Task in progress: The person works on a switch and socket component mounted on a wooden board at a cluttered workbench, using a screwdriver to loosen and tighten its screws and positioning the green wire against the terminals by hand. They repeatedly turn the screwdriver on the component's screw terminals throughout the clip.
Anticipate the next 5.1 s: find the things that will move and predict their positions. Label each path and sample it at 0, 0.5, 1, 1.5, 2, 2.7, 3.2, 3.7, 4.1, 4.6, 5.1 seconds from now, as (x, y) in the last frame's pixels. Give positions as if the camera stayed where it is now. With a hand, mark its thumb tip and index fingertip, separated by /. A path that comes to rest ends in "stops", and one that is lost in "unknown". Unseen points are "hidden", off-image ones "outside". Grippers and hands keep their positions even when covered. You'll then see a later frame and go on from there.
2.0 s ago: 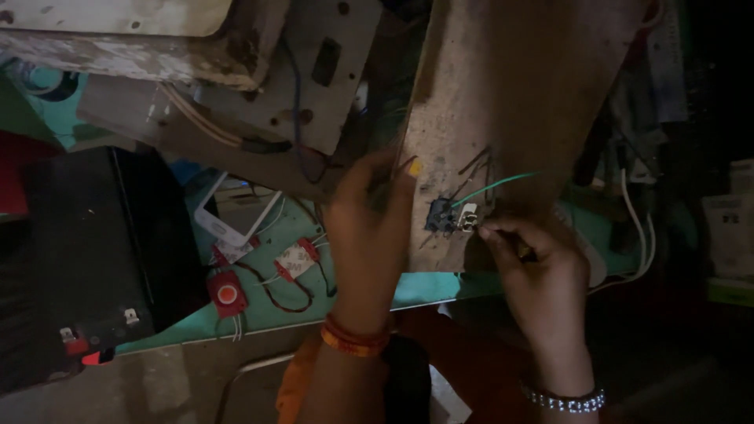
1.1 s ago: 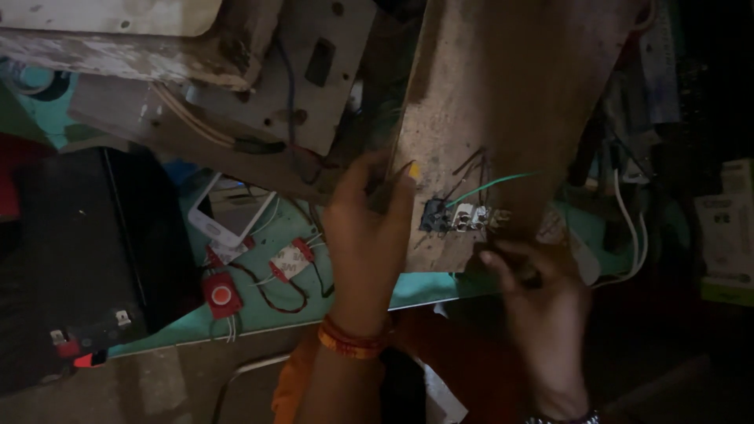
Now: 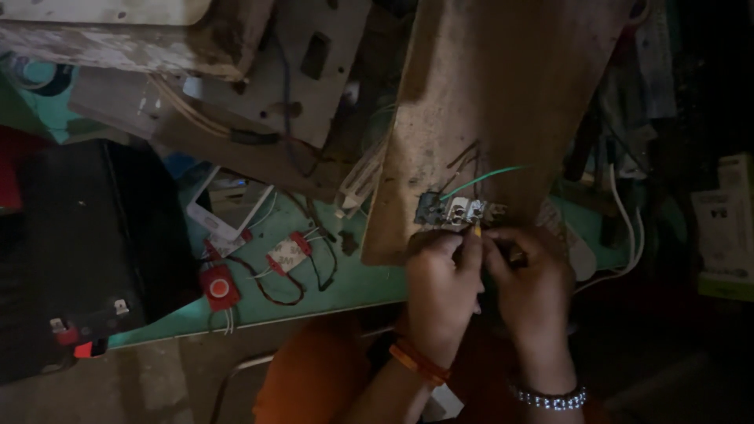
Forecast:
wooden board with switches and wires: (485, 124) (485, 123) (485, 121) (488, 121) (487, 120) (487, 119) (495, 120) (495, 113) stops
yellow screwdriver: hidden hidden (554, 249) (543, 249) (542, 247) (535, 250) (537, 259) (526, 257) (521, 250) (522, 247) (531, 252)
left hand: (480, 234)/(484, 251) (479, 231)/(482, 250) (478, 234)/(483, 244) (480, 233)/(483, 248) (478, 235)/(479, 242) (478, 233)/(479, 246) (481, 233)/(480, 248) (478, 234)/(471, 262) (472, 234)/(465, 245) stops
right hand: (486, 244)/(494, 234) (547, 254)/(543, 225) (595, 262)/(607, 242) (579, 265)/(590, 252) (577, 260)/(592, 248) (546, 266)/(605, 261) (559, 276)/(619, 255) (539, 277)/(577, 265) (558, 279)/(582, 257) (537, 268)/(561, 258) (544, 266)/(587, 246)

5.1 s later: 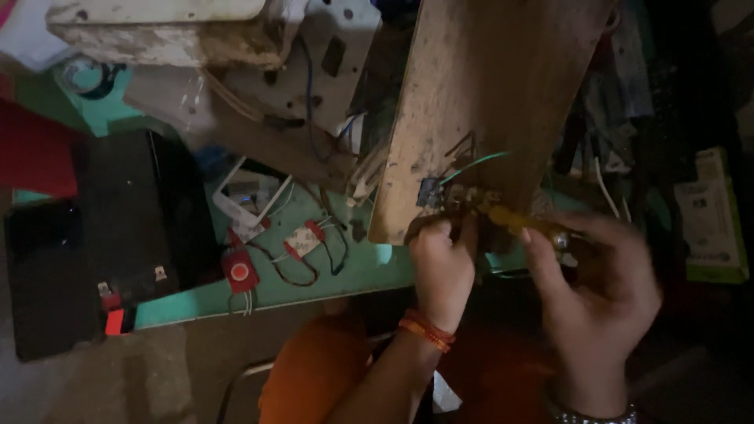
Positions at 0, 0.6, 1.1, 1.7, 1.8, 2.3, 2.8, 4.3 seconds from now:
right hand: (530, 232)/(565, 214) (559, 239)/(581, 227) (547, 248)/(553, 220) (529, 241)/(556, 218) (543, 244)/(557, 223) (530, 239)/(553, 236) (533, 247)/(570, 217) (543, 245)/(559, 223)

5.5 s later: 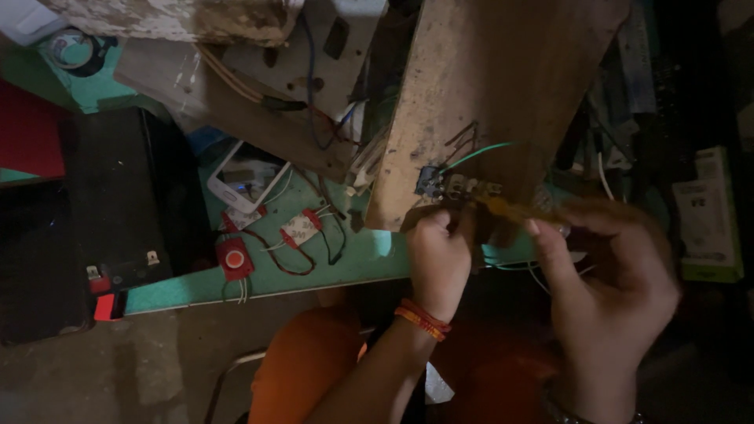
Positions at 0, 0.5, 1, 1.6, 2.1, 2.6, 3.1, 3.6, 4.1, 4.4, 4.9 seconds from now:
wooden board with switches and wires: (487, 102) (494, 99) (493, 99) (498, 97) (500, 98) (496, 99) (499, 97) stops
yellow screwdriver: (516, 213) (519, 214) (515, 223) (511, 226) (513, 228) (509, 227) (500, 226) (498, 224) (501, 221) (544, 222) (518, 233)
right hand: (537, 219)/(567, 210) (547, 239)/(562, 214) (535, 250)/(559, 234) (531, 257)/(554, 236) (536, 257)/(561, 247) (534, 257)/(556, 240) (511, 257)/(536, 240) (517, 243)/(543, 261) (544, 237)/(558, 227) (567, 249)/(596, 234) (540, 259)/(558, 247)

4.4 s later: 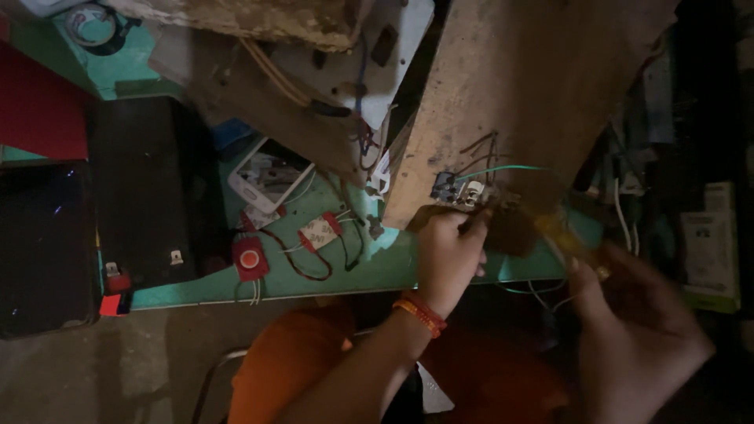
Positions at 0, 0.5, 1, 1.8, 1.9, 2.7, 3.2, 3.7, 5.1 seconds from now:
yellow screwdriver: (560, 236) (533, 245) (534, 243) (528, 240) (527, 238) (530, 239) (530, 245) (528, 243) (509, 236)
right hand: (582, 264)/(612, 252) (555, 272)/(573, 261) (554, 271)/(574, 258) (549, 264)/(569, 254) (545, 265)/(568, 256) (550, 276)/(569, 256) (549, 280)/(567, 267) (550, 280)/(568, 264) (542, 274)/(506, 226)

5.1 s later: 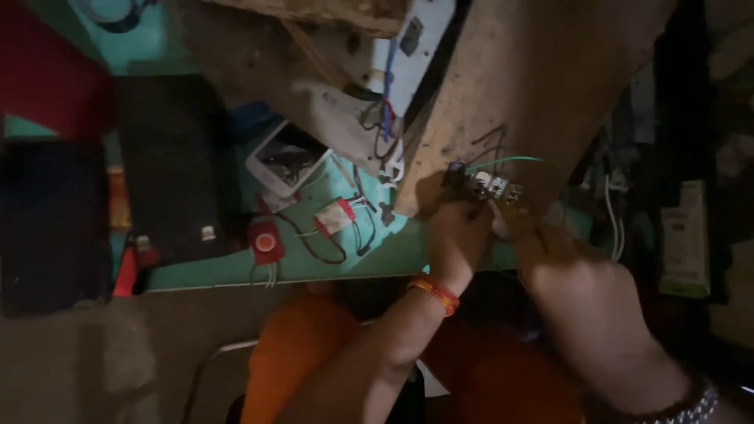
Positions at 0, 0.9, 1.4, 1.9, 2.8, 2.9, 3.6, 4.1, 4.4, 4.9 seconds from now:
yellow screwdriver: (518, 224) (516, 228) (519, 225) (510, 226) (523, 222) (523, 222) (533, 208) (525, 211) (529, 211) (523, 211)
right hand: (548, 260)/(517, 214) (540, 291)/(532, 280) (553, 280)/(556, 277) (547, 245)/(534, 214) (519, 240)/(522, 217) (521, 240)/(534, 231) (562, 251)/(551, 213) (530, 227)/(550, 223) (535, 228)/(539, 206) (549, 248)/(535, 200)

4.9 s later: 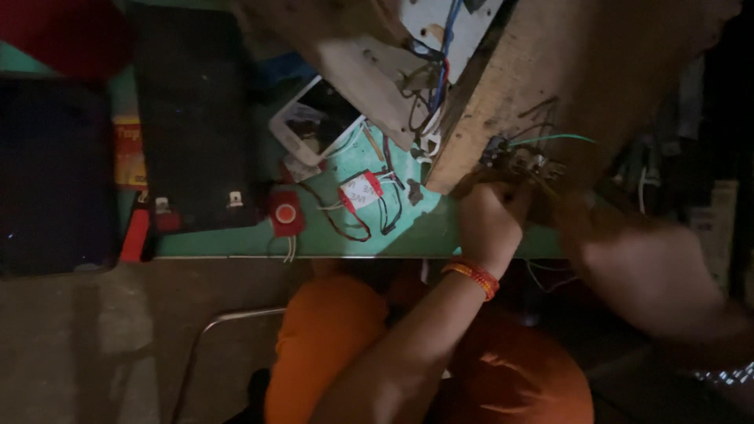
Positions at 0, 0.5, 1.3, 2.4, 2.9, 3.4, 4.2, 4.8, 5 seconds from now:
wooden board with switches and wires: (587, 85) (583, 86) (587, 85) (594, 84) (575, 88) (564, 90) (560, 92) (568, 92) (563, 99)
yellow screwdriver: (558, 200) (563, 194) (564, 193) (608, 245) (589, 247) (556, 235) (568, 209) (568, 236) (558, 236)
left hand: (532, 182)/(520, 201) (533, 182)/(523, 210) (533, 182)/(526, 213) (472, 163)/(457, 133) (461, 158)/(445, 131) (472, 190)/(474, 135) (487, 186)/(476, 177) (525, 222)/(544, 202) (524, 218)/(544, 197)
right hand: (583, 241)/(573, 189) (574, 226)/(575, 190) (566, 216)/(575, 203) (648, 237)/(624, 233) (572, 219)/(579, 216) (525, 219)/(540, 226) (546, 197)/(556, 196) (538, 244)/(548, 202) (531, 246)/(538, 211)

